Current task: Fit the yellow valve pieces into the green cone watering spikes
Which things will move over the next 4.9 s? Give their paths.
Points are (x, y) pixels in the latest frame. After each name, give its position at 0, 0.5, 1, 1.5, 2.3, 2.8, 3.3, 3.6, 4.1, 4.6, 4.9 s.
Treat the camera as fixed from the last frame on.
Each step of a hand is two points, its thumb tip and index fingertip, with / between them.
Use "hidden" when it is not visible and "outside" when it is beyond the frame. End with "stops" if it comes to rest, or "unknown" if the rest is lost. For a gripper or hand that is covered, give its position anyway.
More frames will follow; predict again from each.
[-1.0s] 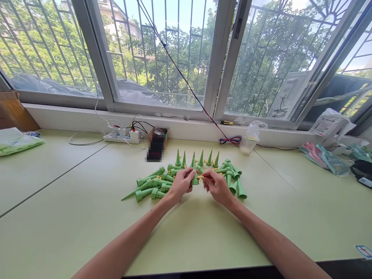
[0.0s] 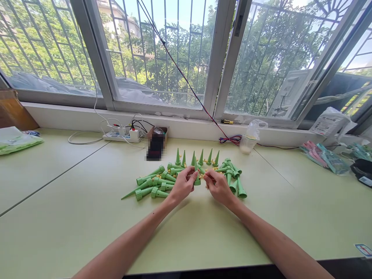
left hand: (201, 171)/(199, 175) (202, 174)/(199, 178) (202, 177)/(202, 177) (201, 174)/(203, 175) (201, 174)/(202, 175) (202, 173)/(199, 178) (202, 174)/(199, 179) (203, 174)/(200, 178) (202, 175)/(202, 176) (202, 174)/(200, 179) (204, 176)/(203, 181)
right hand: (205, 176)/(207, 183) (205, 175)/(211, 185) (205, 175)/(210, 185) (204, 173)/(209, 183) (203, 176)/(207, 186) (202, 180)/(206, 188) (202, 182)/(205, 190) (203, 180)/(207, 188) (202, 178)/(207, 188) (202, 180)/(206, 189) (199, 183)/(208, 190)

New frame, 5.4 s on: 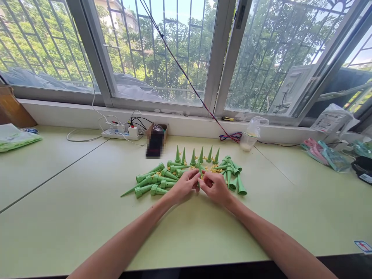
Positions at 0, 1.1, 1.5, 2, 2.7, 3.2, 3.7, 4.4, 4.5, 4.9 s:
green cone watering spike: (199, 177) (196, 176) (195, 177) (195, 178) (191, 171) (191, 171) (192, 171) stops
left hand: (203, 174)/(203, 180) (197, 178)/(197, 180) (197, 180)/(198, 172) (199, 182)/(200, 173) (197, 174)/(196, 169) (199, 174)/(197, 169) (199, 174)/(197, 170) (199, 176)/(199, 174) stops
right hand: (200, 180)/(209, 187) (207, 172)/(203, 170) (206, 175)/(200, 175) (208, 172)/(202, 173) (207, 172)/(200, 173) (207, 173)/(199, 172) (205, 173)/(199, 171) (202, 174)/(199, 173) stops

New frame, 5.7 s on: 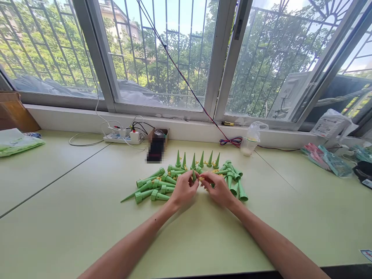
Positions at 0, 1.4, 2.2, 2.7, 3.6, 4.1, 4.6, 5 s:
left hand: (198, 179)/(201, 180) (199, 182)/(202, 180) (199, 177)/(197, 173) (201, 182)/(201, 181) stops

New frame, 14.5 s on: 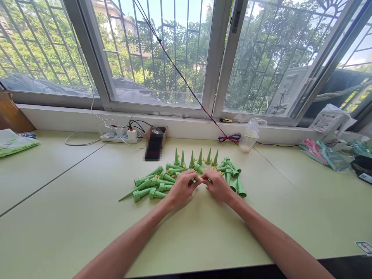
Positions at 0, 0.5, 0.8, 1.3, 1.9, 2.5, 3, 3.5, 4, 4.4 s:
green cone watering spike: (194, 181) (193, 181) (193, 181) (192, 180) (194, 177) (199, 185) (200, 185) (204, 182) (196, 152) (188, 149)
left hand: (201, 181)/(200, 185) (202, 181)/(200, 185) (201, 181)/(199, 185) (200, 180)/(199, 184) (198, 180)/(198, 181) (203, 185)/(203, 183) (202, 187)/(202, 185) (205, 186)/(206, 180) (200, 181)/(200, 168) (204, 184)/(209, 188)
right hand: (202, 179)/(202, 182) (202, 180)/(202, 183) (202, 181)/(202, 184) (201, 180)/(202, 185) (202, 177)/(200, 175) (201, 176)/(201, 179) (201, 177)/(204, 183) (206, 174)/(210, 181) (198, 135)/(197, 140) (190, 138)/(189, 141)

